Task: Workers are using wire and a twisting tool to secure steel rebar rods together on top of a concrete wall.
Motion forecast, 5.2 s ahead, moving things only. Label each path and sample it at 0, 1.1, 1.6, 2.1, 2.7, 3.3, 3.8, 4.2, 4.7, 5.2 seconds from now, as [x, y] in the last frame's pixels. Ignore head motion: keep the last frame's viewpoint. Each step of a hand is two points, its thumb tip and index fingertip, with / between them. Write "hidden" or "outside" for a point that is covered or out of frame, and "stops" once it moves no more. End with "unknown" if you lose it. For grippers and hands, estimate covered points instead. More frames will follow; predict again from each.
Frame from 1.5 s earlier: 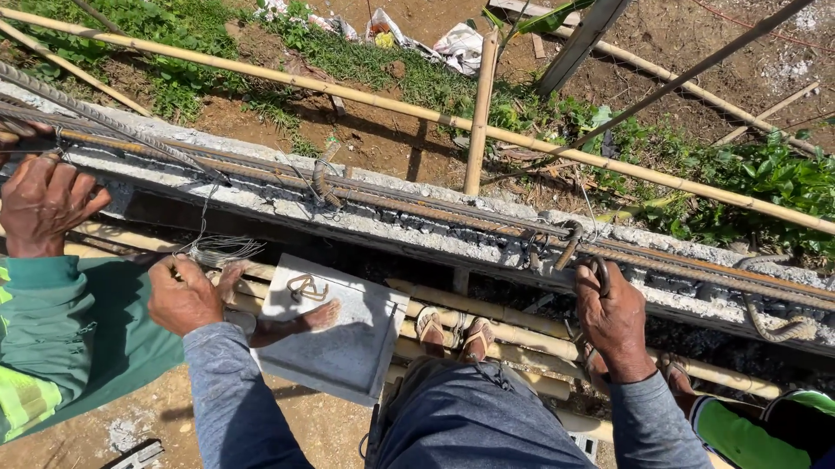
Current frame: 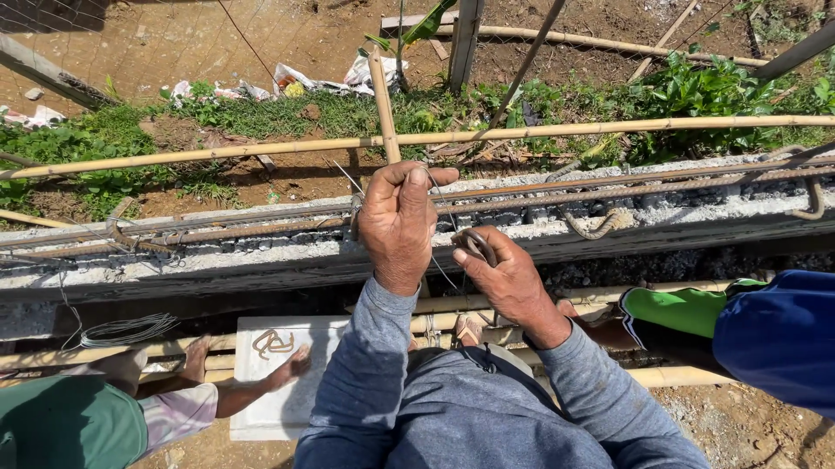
thin steel tie wire: [434, 208] [478, 227] [497, 292] [480, 268] [458, 281] [505, 285] [500, 282] [493, 261] [490, 258] [498, 277]
hooked metal wire-twisting tool: [480, 250] [519, 274] [573, 317] [505, 299] [499, 306] [549, 329] [562, 304] [542, 301] [534, 297] [526, 332]
left hand: [418, 175]/[423, 168] [448, 221]/[467, 197] [481, 276]/[482, 272] [476, 264]/[488, 255] [431, 252]/[423, 230] [490, 239]/[503, 249] [466, 238]/[483, 224] [463, 214]/[462, 211] [478, 224]/[475, 185] [496, 255]/[506, 203]
right hand: [460, 257]/[459, 243] [500, 277]/[499, 271] [550, 327]/[544, 326] [487, 319]/[479, 292] [482, 298]/[496, 299] [531, 337]/[530, 332] [541, 310]/[532, 312] [519, 297]/[512, 289] [509, 295]/[501, 286] [514, 311]/[505, 306]

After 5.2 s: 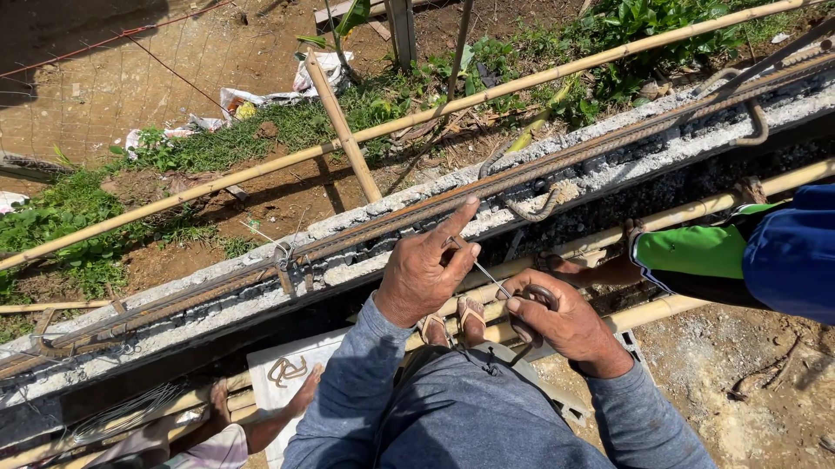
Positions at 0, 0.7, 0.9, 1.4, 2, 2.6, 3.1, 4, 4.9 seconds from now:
thin steel tie wire: [485, 272] [543, 257] [552, 206] [491, 191] [475, 192] [448, 173] [521, 140] [549, 171] [544, 206]
hooked metal wire-twisting tool: [527, 319] [555, 297] [544, 277] [537, 230] [524, 239] [497, 224] [556, 208] [578, 247] [552, 246]
short bent rebar hook: [530, 215] [530, 215] [530, 215] [530, 215] [492, 205] [483, 174] [481, 147] [484, 156] [477, 153]
left hand: [477, 253]/[473, 200] [486, 277]/[486, 227] [465, 227]/[466, 205] [466, 179]/[470, 157] [462, 201]/[457, 165] [479, 220]/[469, 157] [488, 187]/[489, 140] [493, 189]/[478, 138] [472, 191]/[463, 136]
right hand: [510, 302]/[501, 297] [535, 288]/[532, 287] [541, 239]/[538, 239] [514, 218]/[514, 215] [507, 225]/[513, 215] [478, 209]/[486, 193] [535, 194]/[533, 187] [561, 226]/[561, 228] [547, 232]/[542, 237]

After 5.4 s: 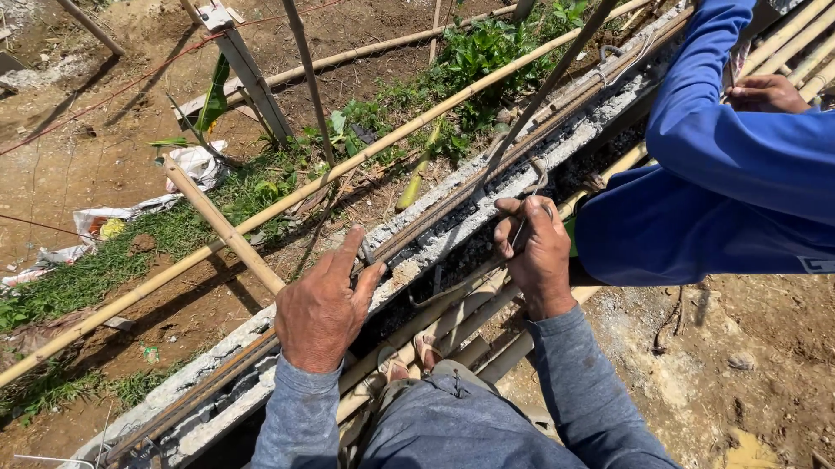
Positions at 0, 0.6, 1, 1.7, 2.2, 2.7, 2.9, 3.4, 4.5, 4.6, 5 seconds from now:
thin steel tie wire: [524, 221] [570, 140] [581, 139] [573, 126] [531, 211] [392, 250] [366, 230] [371, 228] [372, 230] [374, 233] [370, 241]
hooked metal wire-twisting tool: [493, 263] [542, 204] [542, 195] [541, 203] [529, 268] [438, 233] hidden hidden [474, 178] [471, 179] [520, 204]
short bent rebar hook: [364, 250] [365, 264] [379, 268] [374, 259] [374, 256] [375, 249] [378, 248] [379, 250] [377, 253] [379, 255] [384, 257]
left hand: [380, 271]/[353, 232] [382, 279]/[355, 235] [397, 283]/[371, 241] [395, 279]/[366, 239] [394, 274]/[363, 238] [401, 275]/[335, 223] [400, 276]/[332, 226] [404, 278]/[341, 226] [401, 280]/[356, 245] [401, 281]/[359, 246] [398, 277]/[367, 245]
right hand: [531, 199]/[527, 203] [568, 157]/[564, 166] [560, 152]/[556, 165] [561, 144]/[559, 154] [542, 231]/[535, 233] [416, 245]/[417, 242] [399, 239]/[401, 233] [395, 236]/[396, 224] [436, 181]/[435, 174] [443, 181]/[437, 165] [380, 242]/[385, 227]

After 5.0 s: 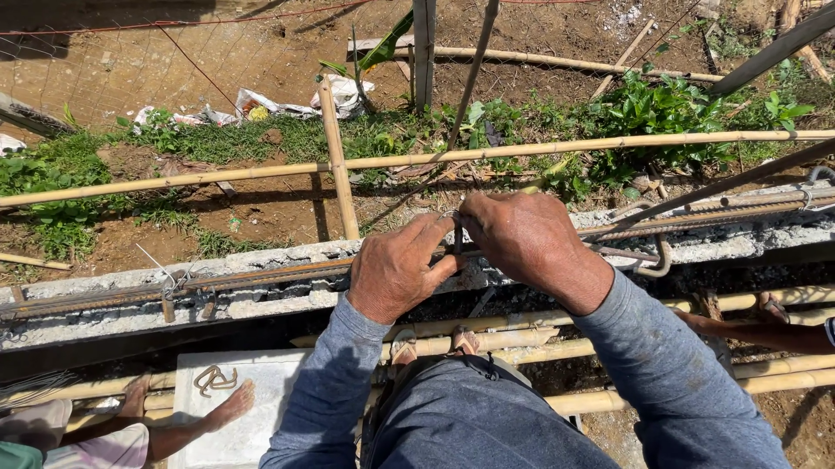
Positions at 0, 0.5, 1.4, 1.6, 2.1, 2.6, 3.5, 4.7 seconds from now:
thin steel tie wire: [453, 218] hidden hidden hidden hidden hidden [465, 238] [460, 247]
hooked metal wire-twisting tool: [620, 253] [616, 261] [597, 314] [626, 364] [582, 304] [552, 295] [501, 279] [491, 290]
short bent rebar hook: [458, 238] [459, 237] [455, 222] [454, 223] [452, 222] [453, 218] [468, 230] [464, 246]
left hand: [460, 263]/[448, 219] [461, 263]/[465, 213] [468, 259]/[462, 219] [466, 260]/[461, 221] [466, 258]/[460, 215] [465, 260]/[468, 222] [455, 273]/[449, 230] [453, 260]/[461, 277]
right hand: [462, 223]/[473, 211] [472, 246]/[478, 235] [464, 357]/[459, 312] [483, 334]/[486, 281] [491, 256]/[504, 254] [471, 275]/[475, 259] [480, 286]/[476, 266] [472, 286]/[474, 284]

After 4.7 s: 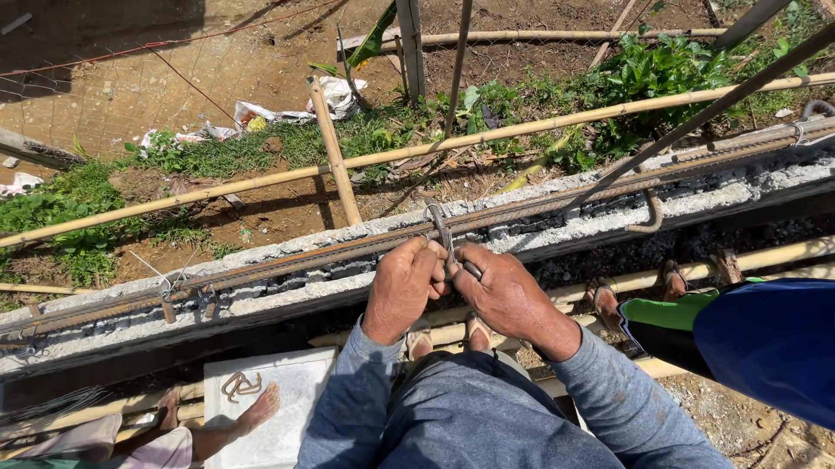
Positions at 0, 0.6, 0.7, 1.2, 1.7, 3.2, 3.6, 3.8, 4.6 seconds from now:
thin steel tie wire: [440, 231] [445, 231] [445, 230] [456, 248] [454, 250] [445, 249] [448, 250] stops
hooked metal wire-twisting tool: [472, 271] [483, 269] [483, 268] [486, 280] [485, 280] [475, 273] [473, 279] [476, 283] [544, 333]
left hand: [434, 245]/[444, 260] [453, 260]/[443, 244] [448, 263]/[440, 244] [454, 276]/[432, 247] [450, 275]/[436, 250] [442, 266]/[436, 256] [448, 271]/[441, 249] [448, 267]/[443, 250] [430, 264]/[440, 247]
right hand: [453, 268]/[456, 266] [461, 267]/[460, 269] [462, 268]/[460, 268] [463, 281]/[466, 282] [465, 282]/[463, 279] [451, 278]/[448, 285] [451, 280]/[447, 280] [453, 282]/[453, 289] [687, 313]/[639, 329]

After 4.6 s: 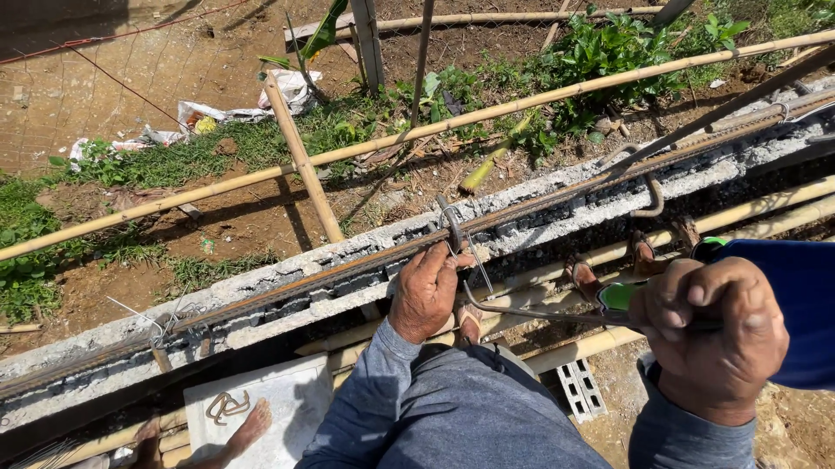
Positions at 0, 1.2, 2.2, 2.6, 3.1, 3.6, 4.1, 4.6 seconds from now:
thin steel tie wire: [470, 248] [460, 240] [465, 241] [466, 242] [470, 234] [469, 241] [485, 263] [470, 230]
hooked metal wire-twisting tool: [581, 318] [609, 319] [590, 353] [594, 346] [590, 354] [589, 360] [590, 361] [602, 355]
left hand: [449, 261]/[458, 242] [450, 250]/[460, 236] [444, 247]/[458, 241] [445, 244]/[462, 240] [463, 248]/[464, 239] [458, 258]/[449, 251] [492, 265]/[485, 244] [473, 259]/[471, 249]
right hand: [729, 281]/[679, 302] outside/[761, 344] [742, 377]/[692, 374] [749, 379]/[698, 378] [738, 393]/[691, 385] [735, 399]/[692, 388] [732, 396]/[692, 383] [772, 399]/[716, 384]

